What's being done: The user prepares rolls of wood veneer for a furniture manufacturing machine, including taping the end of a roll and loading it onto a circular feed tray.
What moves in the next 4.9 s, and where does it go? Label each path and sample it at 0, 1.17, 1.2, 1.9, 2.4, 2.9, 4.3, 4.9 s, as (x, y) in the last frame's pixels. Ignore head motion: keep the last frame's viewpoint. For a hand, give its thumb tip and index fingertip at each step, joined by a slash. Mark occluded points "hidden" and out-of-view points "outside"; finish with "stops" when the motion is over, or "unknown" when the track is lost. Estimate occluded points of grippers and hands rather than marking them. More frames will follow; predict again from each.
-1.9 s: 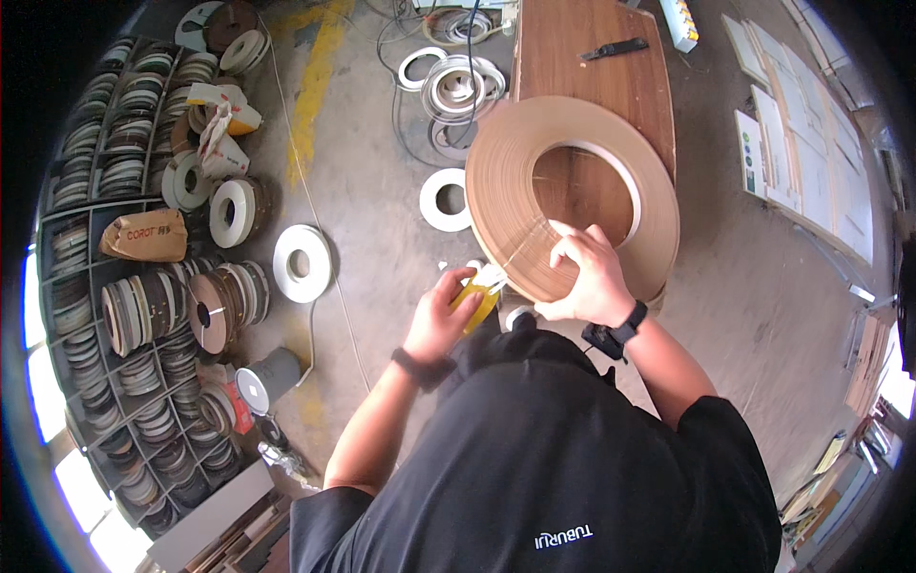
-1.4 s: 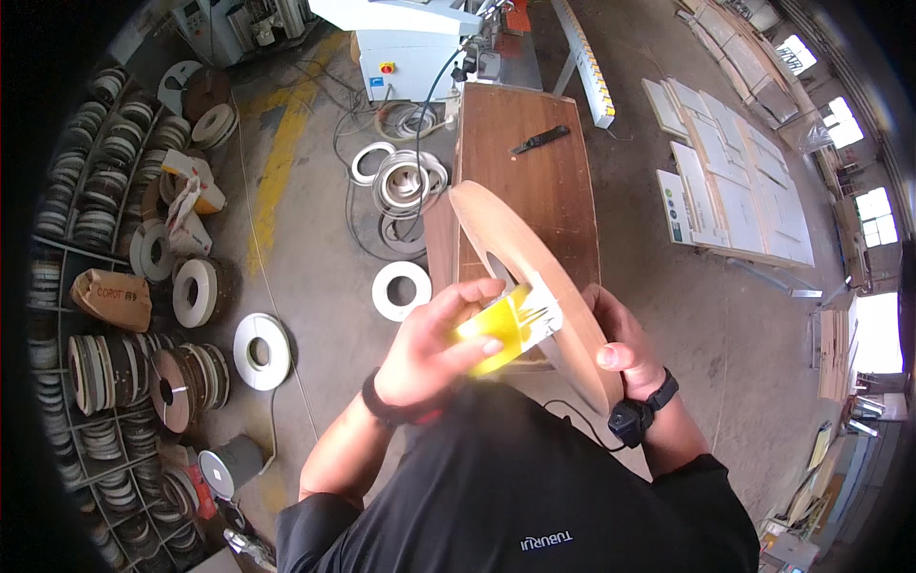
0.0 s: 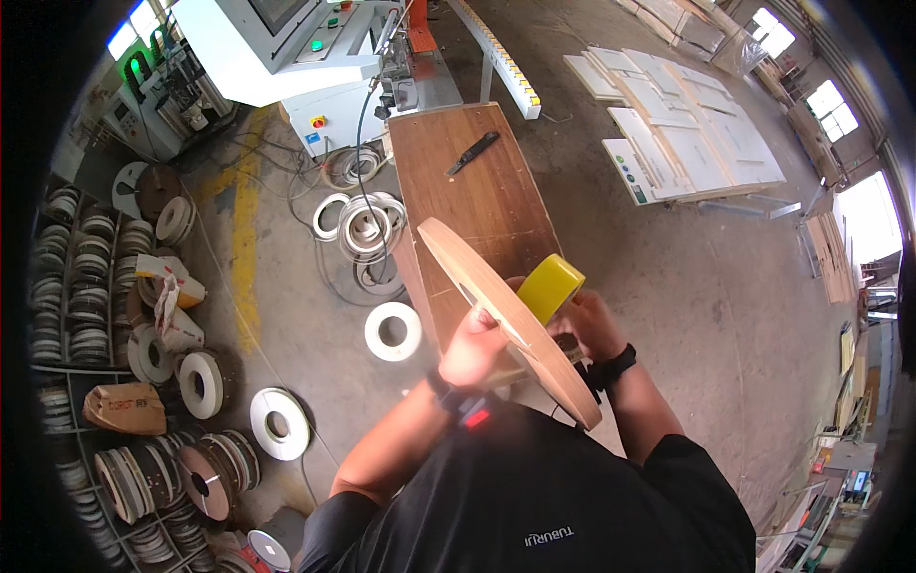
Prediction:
light brown veneer roll: (508, 321) (491, 315) (487, 314) (532, 298) (567, 280) (583, 288) (683, 341) (620, 418)
yellow packing tape roll: (548, 289) (429, 386) (415, 386) (439, 376) (465, 413) (484, 332) (547, 273) hidden
left hand: (525, 322)/(524, 277) (493, 411)/(488, 352) (486, 413)/(484, 355) (446, 391)/(451, 374) (441, 385)/(417, 383) (455, 402)/(455, 393) (649, 341)/(635, 322) (630, 442)/(615, 423)
right hand: (555, 302)/(546, 292) (527, 351)/(505, 269) (521, 351)/(501, 273) (552, 417)/(548, 316) (563, 405)/(537, 322) (636, 384)/(591, 323) (695, 335)/(692, 335) (631, 400)/(611, 415)

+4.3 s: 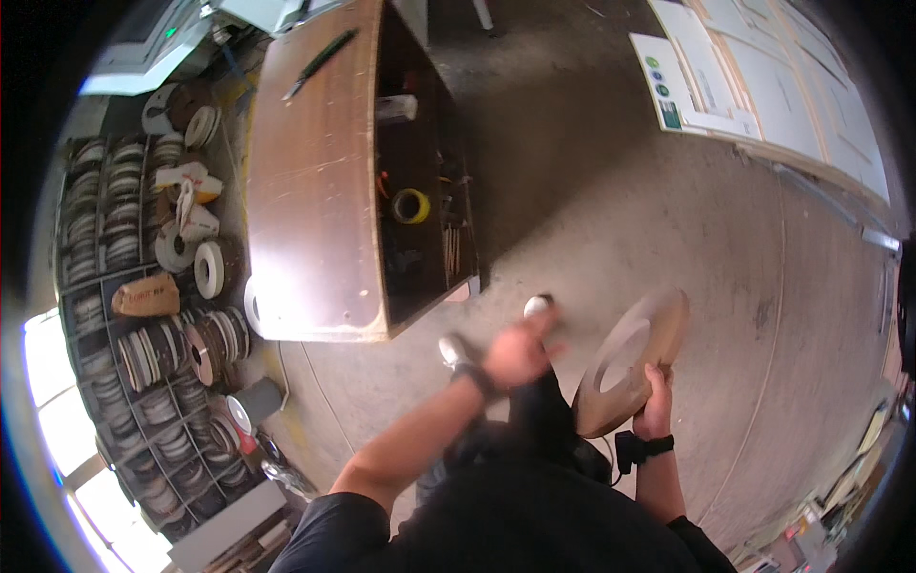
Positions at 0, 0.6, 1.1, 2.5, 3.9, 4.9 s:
light brown veneer roll: (631, 364) (405, 436) (297, 492) (215, 497) (249, 481) (247, 490)
left hand: (559, 342)/(554, 304) (422, 467)/(402, 437) (316, 510)/(300, 501) (222, 514)/(219, 499) (246, 482)/(251, 480) (244, 486)/(246, 484)
right hand: (650, 365)/(655, 359) (409, 428)/(404, 426) (292, 488)/(303, 487) (210, 488)/(218, 490) (179, 441)/(180, 438) (184, 428)/(185, 426)

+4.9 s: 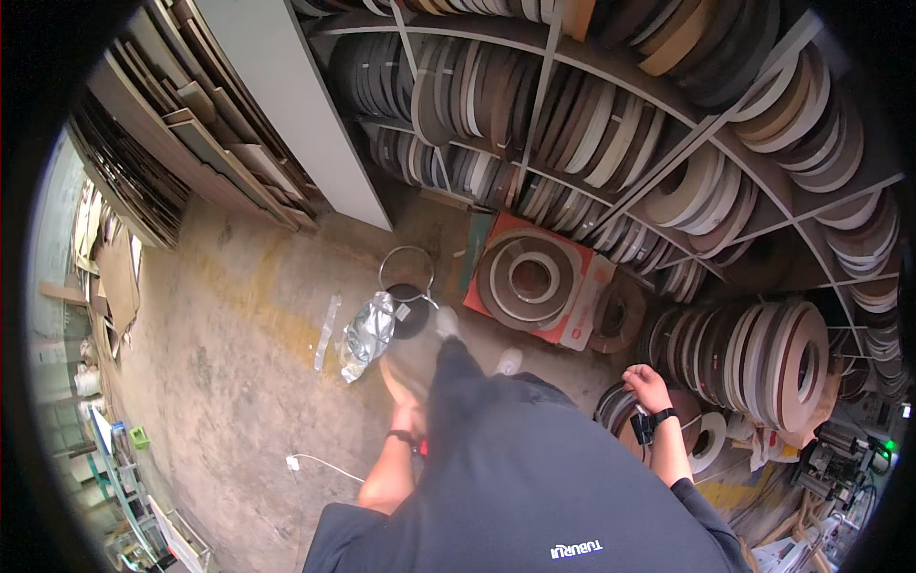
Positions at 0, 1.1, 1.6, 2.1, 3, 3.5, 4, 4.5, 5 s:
light brown veneer roll: (401, 390) (384, 349) (382, 296) (442, 236) (414, 267) (478, 254) (565, 208) (573, 202) (592, 191)
left hand: (415, 401)/(417, 400) (388, 365)/(384, 347) (374, 316)/(377, 299) (419, 268)/(427, 243) (404, 279)/(416, 263) (466, 262)/(479, 249) (591, 214)/(599, 202) (626, 214)/(627, 196) (658, 192)/(643, 169)
right hand: (625, 369)/(625, 367) (509, 140)/(516, 142) (565, 121)/(571, 105) (562, 128)/(566, 112) (606, 155)/(630, 159) (623, 167)/(623, 170) (581, 263)/(567, 272) (579, 259)/(559, 250) (599, 240)/(581, 233)

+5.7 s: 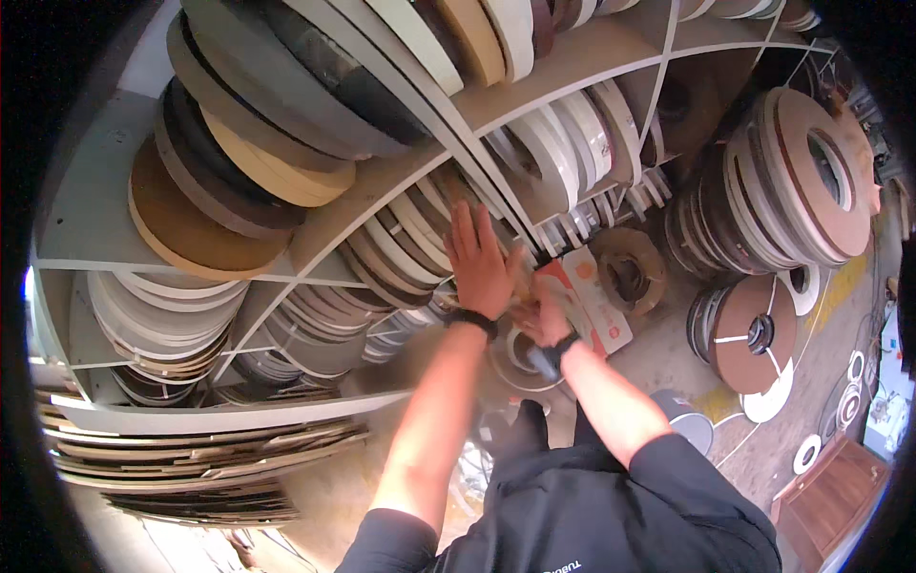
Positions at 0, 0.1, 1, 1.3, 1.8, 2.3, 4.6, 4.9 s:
light brown veneer roll: (469, 212) (494, 193) (488, 197) (488, 197) hidden hidden hidden hidden
left hand: (517, 243)/(480, 204) (539, 241)/(500, 199) (492, 468)/(490, 461) (495, 440)/(494, 436) (541, 427)/(541, 421) (597, 496)/(601, 489) unknown
right hand: (539, 276)/(523, 290) (547, 282)/(535, 289) (607, 326)/(614, 304) (677, 487)/(675, 484) (566, 546)/(569, 542) (572, 571)/(570, 568) outside outside

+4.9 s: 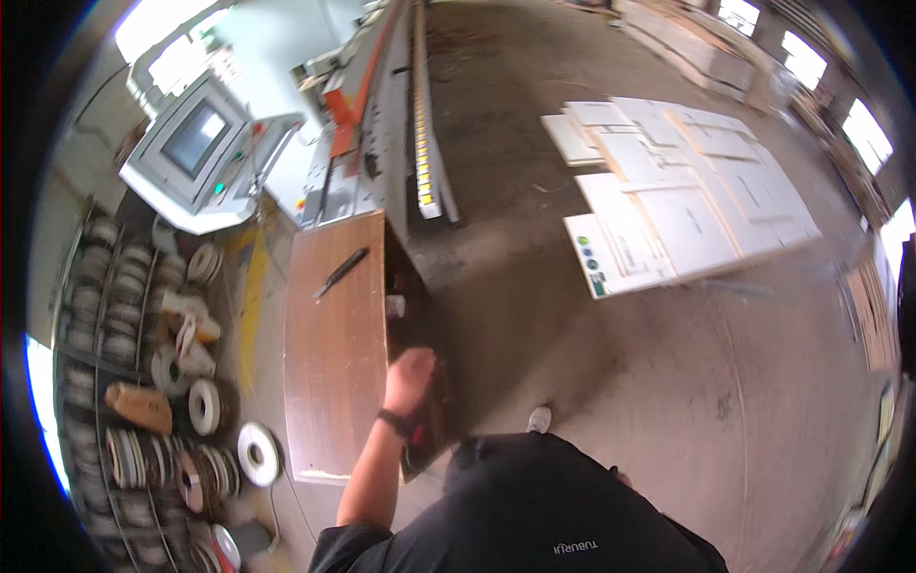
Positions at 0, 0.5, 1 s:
black utility knife: (342, 271) (379, 230) (351, 223)
left hand: (449, 347)/(449, 342) (382, 262)/(370, 258) (359, 266)/(350, 269)
right hand: (612, 472)/(609, 475) (640, 301)/(641, 308) (616, 285)/(623, 291)

